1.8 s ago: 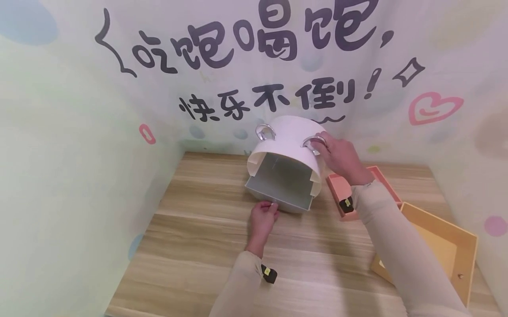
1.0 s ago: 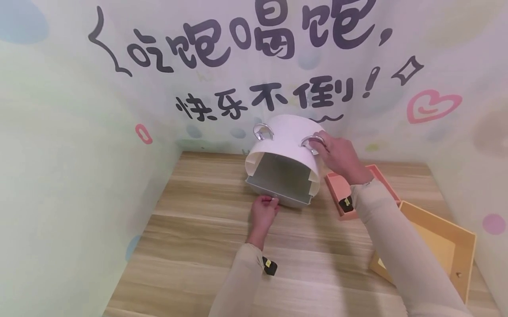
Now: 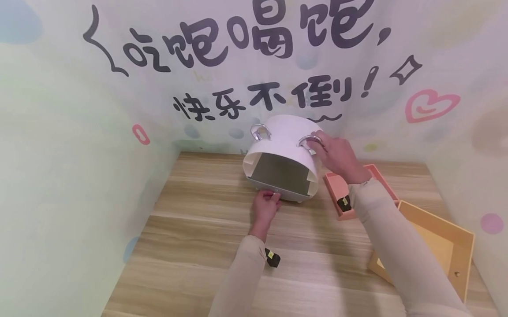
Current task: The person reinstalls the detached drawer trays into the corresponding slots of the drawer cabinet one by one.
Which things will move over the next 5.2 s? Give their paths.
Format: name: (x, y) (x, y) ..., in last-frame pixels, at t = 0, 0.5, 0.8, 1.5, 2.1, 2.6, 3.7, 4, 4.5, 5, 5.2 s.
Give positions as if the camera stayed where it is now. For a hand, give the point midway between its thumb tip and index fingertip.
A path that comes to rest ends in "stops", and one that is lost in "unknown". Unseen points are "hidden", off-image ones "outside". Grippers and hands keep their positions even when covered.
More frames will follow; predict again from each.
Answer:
white drawer cabinet shell: (283, 151) (281, 153) (280, 155) (284, 157) (286, 159) stops
gray drawer tray: (280, 180) (279, 183) (304, 186) stops
left hand: (276, 194) (275, 203) (273, 208) (243, 140) (268, 125) (276, 131) (274, 131) (273, 131) (272, 132) stops
right hand: (310, 142) (309, 145) (307, 144) (308, 142) (308, 141) (310, 139) (443, 214) (489, 243) (467, 262) (464, 264) (463, 264)

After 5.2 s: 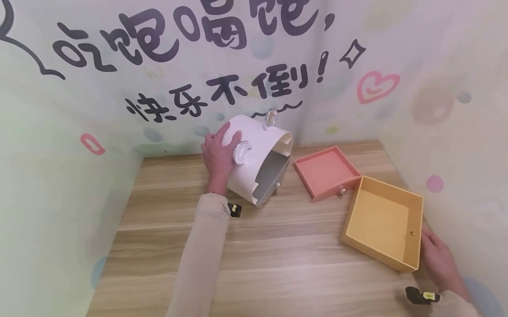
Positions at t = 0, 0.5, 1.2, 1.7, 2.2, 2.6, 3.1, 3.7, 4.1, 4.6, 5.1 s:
yellow drawer tray: (384, 222) (385, 222) (387, 225) (393, 209) (367, 192) (345, 186) (322, 183) (306, 185) (301, 185) (299, 183) (295, 181)
right hand: (417, 228) (418, 228) (415, 229) (424, 215) (397, 193) (372, 186) (348, 180) (338, 184) (332, 184) (329, 180) (325, 177)

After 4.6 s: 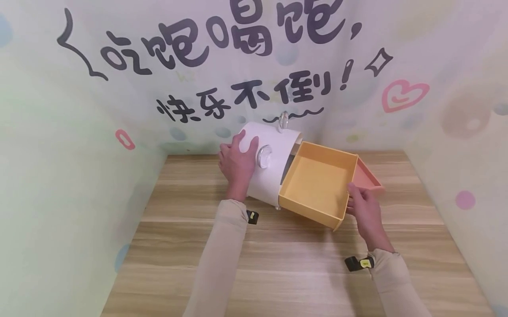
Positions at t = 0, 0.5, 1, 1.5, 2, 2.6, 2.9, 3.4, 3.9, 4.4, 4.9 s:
yellow drawer tray: (319, 184) (315, 182) (312, 181) (309, 180) (306, 179) (305, 179) (304, 178) (303, 177) (300, 176) stops
right hand: (348, 186) (344, 183) (341, 184) (335, 184) (330, 183) (327, 183) (324, 183) (320, 181) (316, 179) (312, 176) (311, 174)

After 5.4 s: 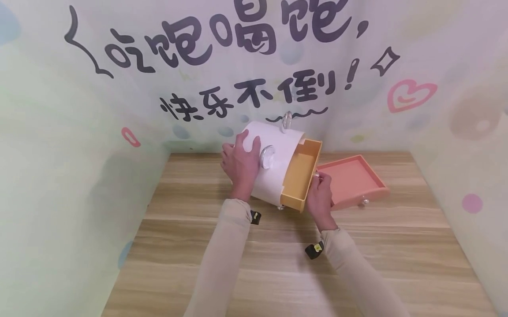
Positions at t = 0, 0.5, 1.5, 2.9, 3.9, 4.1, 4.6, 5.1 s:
left hand: (250, 134) (251, 134) (236, 137) (240, 145) stops
right hand: (316, 174) (314, 176) (312, 175) (309, 173) (300, 172) (300, 172) (314, 170) (364, 180)

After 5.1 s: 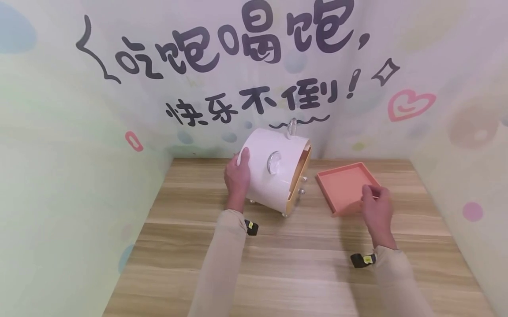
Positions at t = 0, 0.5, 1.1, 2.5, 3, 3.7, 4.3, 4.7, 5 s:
pink drawer tray: (351, 187) (351, 187) (352, 187) (354, 191) (355, 186) (352, 175) (339, 178) (331, 182) (327, 180)
right hand: (365, 186) (372, 202) (361, 206) (370, 204) (377, 199) (379, 191) (369, 191) (362, 190) (357, 187)

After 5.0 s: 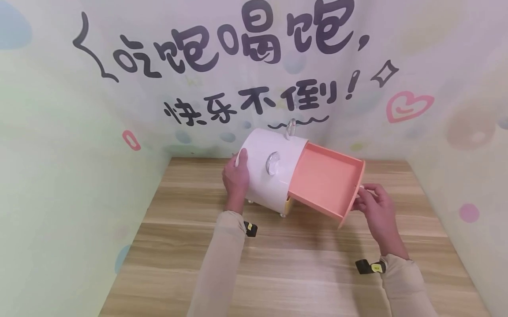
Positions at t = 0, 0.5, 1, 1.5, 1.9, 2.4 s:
pink drawer tray: (326, 180) (319, 178) (315, 176) (310, 175) (306, 174) (304, 173)
right hand: (356, 188) (345, 183) (336, 179) (326, 175) (318, 171) (312, 169)

